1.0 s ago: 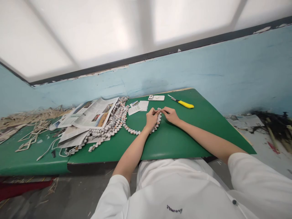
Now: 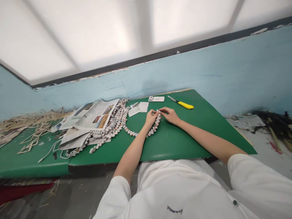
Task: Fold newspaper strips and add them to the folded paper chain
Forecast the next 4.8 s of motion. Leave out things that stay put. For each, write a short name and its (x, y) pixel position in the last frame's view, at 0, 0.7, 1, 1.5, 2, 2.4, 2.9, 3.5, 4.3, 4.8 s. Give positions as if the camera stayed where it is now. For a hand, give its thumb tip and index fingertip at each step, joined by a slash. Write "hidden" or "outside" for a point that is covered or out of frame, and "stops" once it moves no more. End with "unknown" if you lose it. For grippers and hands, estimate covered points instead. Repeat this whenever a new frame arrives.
folded paper chain: (135, 134) (134, 135) (135, 135) (135, 135) (136, 134) (135, 134) (135, 134) (135, 134) (135, 134) (142, 135)
left hand: (160, 111)/(156, 114) (160, 113)/(157, 115) (160, 113)/(158, 116) (160, 113)/(160, 116) (161, 114)/(161, 112) (162, 114)/(160, 111) (161, 115)/(159, 112) (162, 115)/(160, 113) (162, 115)/(162, 113) (143, 114)/(138, 111)

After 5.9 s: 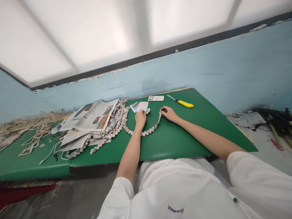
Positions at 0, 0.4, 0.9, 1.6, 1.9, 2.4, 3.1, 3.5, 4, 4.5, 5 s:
small newspaper piece: (146, 111) (157, 115) (157, 111) (157, 111) (158, 115) (157, 113) (156, 116) (156, 116) (155, 114) (156, 113) (160, 109)
left hand: (146, 113)/(146, 113) (156, 113)/(155, 112) (149, 105)/(153, 109) (150, 109)/(154, 110) (158, 113)/(158, 115) (157, 113)/(156, 112) (157, 111)/(156, 116) (157, 111)/(156, 115) (155, 108)/(156, 112) (157, 109)/(157, 114) (156, 109)/(158, 115)
right hand: (161, 112)/(160, 111) (162, 108)/(159, 110) (162, 107)/(162, 109) (165, 109)/(163, 109) (164, 110)/(163, 112) (161, 108)/(161, 104) (160, 110)/(159, 106) (160, 110)/(158, 106) (159, 115)/(155, 107) stops

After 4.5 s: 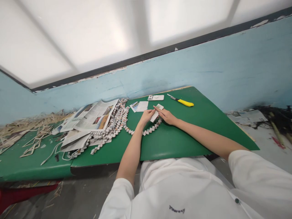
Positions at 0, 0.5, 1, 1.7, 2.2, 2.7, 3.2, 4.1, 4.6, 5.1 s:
left hand: (157, 109)/(157, 114) (156, 109)/(158, 115) (158, 110)/(158, 115) (151, 107)/(156, 111) (155, 107)/(155, 109) (155, 108)/(154, 108) (150, 108)/(155, 110) (160, 111)/(160, 115) stops
right hand: (159, 113)/(154, 107) (159, 114)/(154, 107) (165, 105)/(162, 102) (162, 107)/(164, 108) (162, 107)/(163, 107) (163, 106)/(162, 106) (166, 107)/(166, 107) (161, 108)/(163, 114) stops

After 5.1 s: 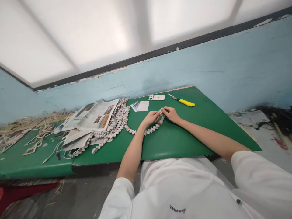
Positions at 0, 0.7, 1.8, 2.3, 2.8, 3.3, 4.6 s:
left hand: (161, 111)/(161, 117) (160, 110)/(158, 116) (160, 110)/(157, 116) (157, 107)/(156, 114) (157, 108)/(157, 109) (156, 108)/(156, 107) (154, 109)/(156, 107)
right hand: (161, 109)/(163, 114) (165, 104)/(166, 109) (166, 103)/(167, 109) (167, 102)/(166, 107) (165, 104)/(164, 107) (164, 106)/(163, 105) (166, 106)/(165, 105)

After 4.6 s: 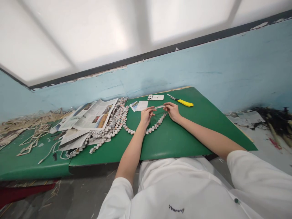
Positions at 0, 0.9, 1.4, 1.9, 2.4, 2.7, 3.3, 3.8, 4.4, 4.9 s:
small newspaper piece: (159, 107) (160, 111) (159, 111) (153, 108) stops
white smartphone: (156, 97) (156, 97) (156, 97) (156, 97) (154, 97) (157, 91) (158, 97) stops
left hand: (153, 109)/(155, 107) (160, 111)/(160, 115) (160, 112)/(160, 116) (154, 108)/(154, 112) stops
right hand: (165, 106)/(164, 105) (162, 109)/(160, 110) (160, 109)/(159, 109) (156, 102)/(155, 98) (156, 101)/(154, 95) (158, 93)/(156, 91) (163, 95)/(156, 97) (160, 98)/(156, 96) (161, 96)/(155, 97) (162, 96)/(155, 97)

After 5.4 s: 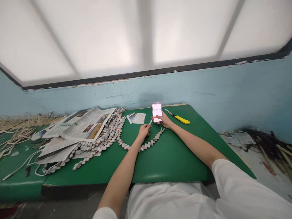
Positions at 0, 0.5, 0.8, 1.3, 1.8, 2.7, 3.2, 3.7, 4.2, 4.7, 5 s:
right hand: (156, 116)/(156, 110) (156, 116)/(156, 109) (158, 114)/(156, 110) (161, 110)/(153, 112) (160, 109)/(155, 109) (156, 115)/(153, 118) (152, 116)/(151, 111) stops

